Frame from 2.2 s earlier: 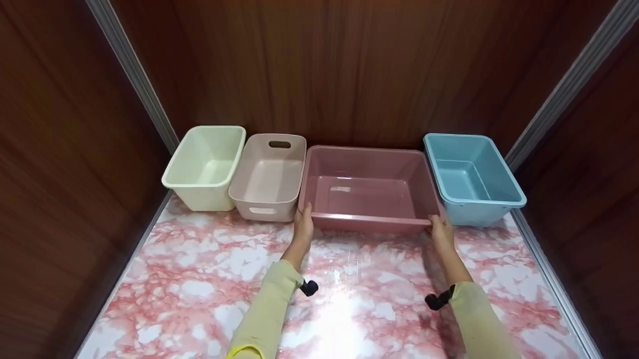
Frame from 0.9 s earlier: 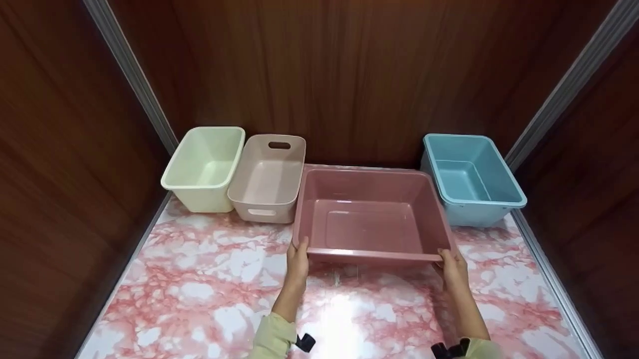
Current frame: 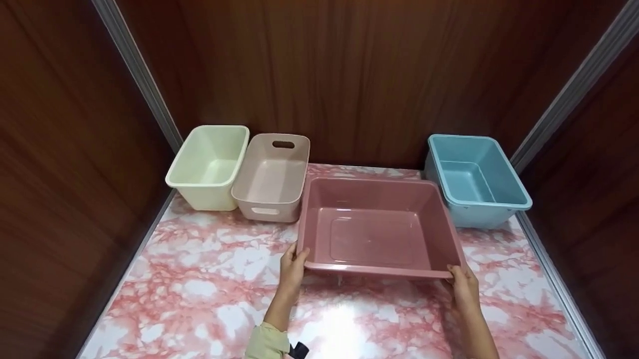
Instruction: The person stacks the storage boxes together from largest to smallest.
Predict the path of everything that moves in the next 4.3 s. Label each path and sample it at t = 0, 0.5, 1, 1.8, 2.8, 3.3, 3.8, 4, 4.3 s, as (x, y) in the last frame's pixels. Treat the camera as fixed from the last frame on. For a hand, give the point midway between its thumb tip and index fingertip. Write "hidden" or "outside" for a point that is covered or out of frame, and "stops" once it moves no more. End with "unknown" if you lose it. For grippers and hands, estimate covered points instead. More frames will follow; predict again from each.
left hand: (311, 240) (311, 245) (309, 243) (309, 239) (295, 233) (281, 225) (282, 202) (285, 197) (288, 198)
right hand: (456, 261) (456, 266) (456, 265) (455, 262) (435, 261) (419, 271) stops

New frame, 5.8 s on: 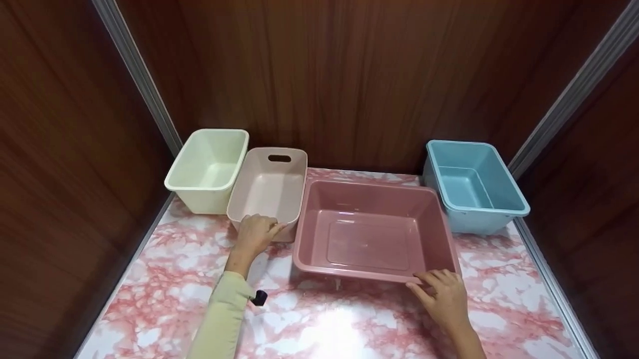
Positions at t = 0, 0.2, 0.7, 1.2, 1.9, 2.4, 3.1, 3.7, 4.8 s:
pale pink basket with handle slots: (269, 193) (267, 198) (264, 207) (263, 212) (260, 217) stops
left hand: (285, 226) (284, 232) (280, 244) (279, 252) (278, 261) (277, 264) (274, 251) (242, 249) (241, 254)
right hand: (415, 276) (415, 276) (415, 277) (415, 277) (416, 278) (415, 276) (415, 270) (378, 223) (302, 160)

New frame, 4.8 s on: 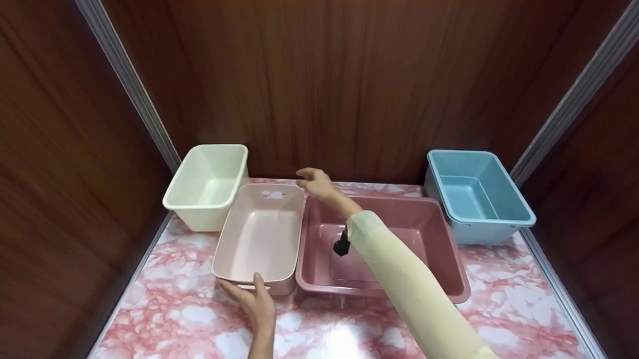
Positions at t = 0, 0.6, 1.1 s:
right hand: (301, 175) (294, 186) (297, 189)

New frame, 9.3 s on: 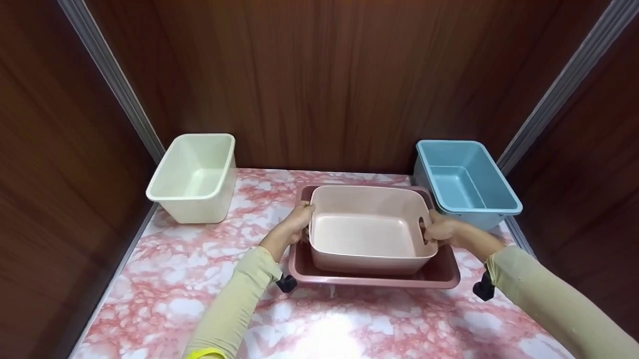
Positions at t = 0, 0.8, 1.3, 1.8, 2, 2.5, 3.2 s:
left hand: (320, 202) (320, 206) (324, 209) (318, 209) (319, 209) (316, 205) (299, 212)
right hand: (429, 228) (428, 232) (425, 229) (422, 229) (419, 229) (417, 220) (426, 198)

